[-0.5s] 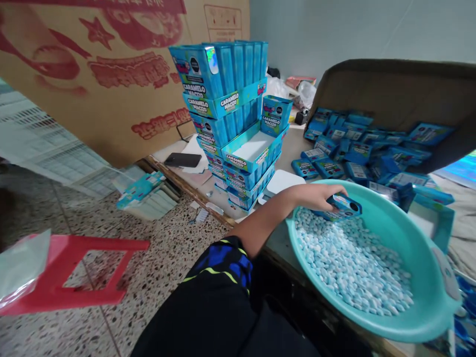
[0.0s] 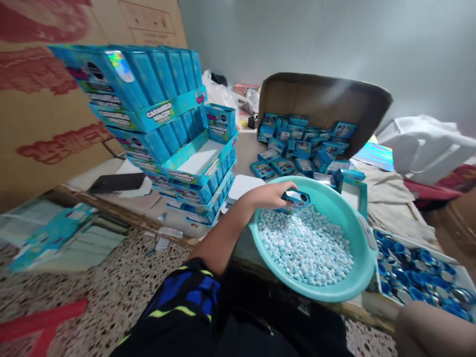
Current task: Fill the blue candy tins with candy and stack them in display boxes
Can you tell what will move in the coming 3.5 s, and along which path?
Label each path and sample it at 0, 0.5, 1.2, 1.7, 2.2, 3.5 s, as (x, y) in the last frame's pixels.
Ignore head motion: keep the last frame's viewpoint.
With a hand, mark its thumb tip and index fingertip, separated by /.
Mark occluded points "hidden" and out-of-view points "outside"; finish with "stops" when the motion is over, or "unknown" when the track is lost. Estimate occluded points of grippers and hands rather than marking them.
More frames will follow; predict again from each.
left hand: (292, 207)/(299, 196) (296, 200)/(298, 191) (295, 199)/(298, 186) (295, 201)/(299, 190) stops

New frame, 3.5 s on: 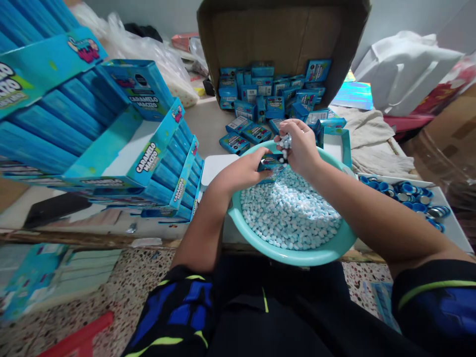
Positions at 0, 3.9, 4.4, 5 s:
blue candy tin: (272, 163) (270, 176) (268, 169) (271, 169)
left hand: (274, 174)/(276, 157) (273, 180)/(276, 167) (272, 173)/(266, 153) (273, 173)/(267, 153)

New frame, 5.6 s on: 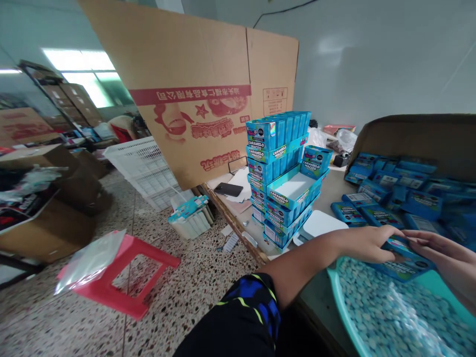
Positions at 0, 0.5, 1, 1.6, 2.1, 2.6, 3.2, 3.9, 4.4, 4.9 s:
blue candy tin: (404, 259) (403, 250) (404, 236) (401, 236) (401, 236) (393, 221) (338, 194) (332, 208) (329, 217) (329, 217)
left hand: (411, 265)/(404, 236) (407, 253)/(412, 234) (408, 241)/(415, 220) (408, 241)/(413, 226) (409, 242)/(402, 227) (404, 222)/(387, 210) (345, 202)/(335, 199) (358, 202)/(358, 202) outside (432, 342)/(440, 354)
right hand: (406, 244)/(403, 236) (407, 232)/(405, 227) (426, 227)/(426, 220) (423, 225)/(419, 221) (421, 225)/(419, 224) (431, 220)/(418, 226) (363, 269)/(367, 250) (391, 279)/(382, 272) (404, 267)/(397, 263) (396, 255)/(393, 251)

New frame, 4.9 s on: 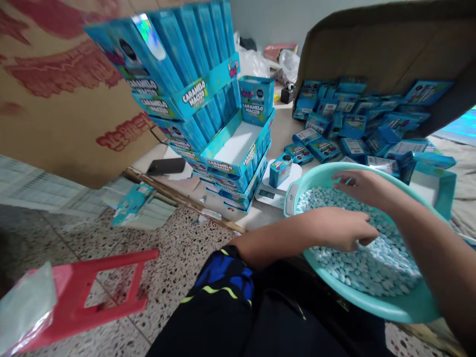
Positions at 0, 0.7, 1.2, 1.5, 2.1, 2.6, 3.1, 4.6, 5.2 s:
blue candy tin: (280, 170) (282, 146) (246, 102) (243, 107) (245, 100) stops
blue candy tin: (299, 153) (299, 153) (299, 153) (299, 153) (294, 149) (301, 135) (354, 147) (343, 168) (352, 192)
handful of pale blue candies: hidden hidden hidden hidden hidden hidden hidden (338, 198) (395, 177)
left hand: (358, 241)/(362, 245) (245, 166)/(244, 158) (241, 163)/(236, 166) (243, 165)/(238, 164) (239, 158)/(237, 159) (264, 180)/(264, 170) (377, 161)/(359, 145) (350, 180)/(344, 159) (349, 200)/(359, 186)
right hand: (334, 184)/(331, 181) (281, 150)/(280, 136) (240, 99)/(237, 74) (236, 113)/(231, 91) (292, 144)/(298, 138) (307, 155)/(299, 127) (378, 178)/(379, 151) (329, 205)/(328, 203) (396, 154)/(385, 155)

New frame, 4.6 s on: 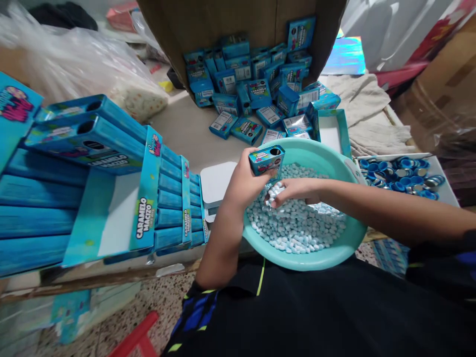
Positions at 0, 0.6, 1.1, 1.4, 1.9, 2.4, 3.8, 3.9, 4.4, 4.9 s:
blue candy tin: (267, 162) (284, 181) (282, 185) (275, 181) (277, 178) (276, 178) (272, 167) (272, 166) (275, 169) (281, 182)
handful of pale blue candies: (275, 193) (302, 166) (294, 178) (279, 177) hidden hidden hidden hidden hidden hidden
left hand: (276, 173)/(263, 154) (283, 193)/(284, 176) (286, 196)/(287, 178) (287, 190)/(285, 176) (287, 190)/(283, 176) (288, 191)/(283, 176) (280, 179)/(270, 160) (281, 179)/(270, 162) (280, 183)/(272, 165) (283, 194)/(281, 181)
right hand: (271, 206)/(271, 202) (293, 148)/(288, 144) (300, 152)/(289, 165) (277, 200)/(268, 185) (283, 189)/(274, 182) (284, 189)/(270, 185) (288, 239)/(273, 197) (289, 239)/(273, 201) (288, 238)/(280, 216) (296, 211)/(292, 210)

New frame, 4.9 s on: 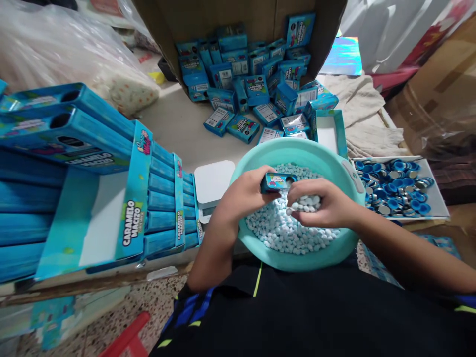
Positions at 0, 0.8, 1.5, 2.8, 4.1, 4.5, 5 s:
blue candy tin: (279, 182) (281, 188) (271, 177) (274, 178) (263, 162) (267, 165) (285, 189)
handful of pale blue candies: (306, 204) (298, 179) (277, 173) hidden hidden hidden hidden
handful of pale blue candies: hidden hidden hidden hidden hidden (272, 221) (312, 169)
left hand: (281, 195)/(280, 182) (284, 203)/(288, 182) (280, 186)/(278, 171) (283, 188)/(285, 166) (274, 173)/(260, 157) (273, 177)/(264, 160) (281, 201)/(285, 184)
right hand: (295, 214)/(291, 213) (298, 163)/(298, 160) (282, 179)/(269, 175) (282, 192)/(267, 173) (267, 239)/(271, 206) (273, 230)/(271, 225) (306, 159)/(306, 161)

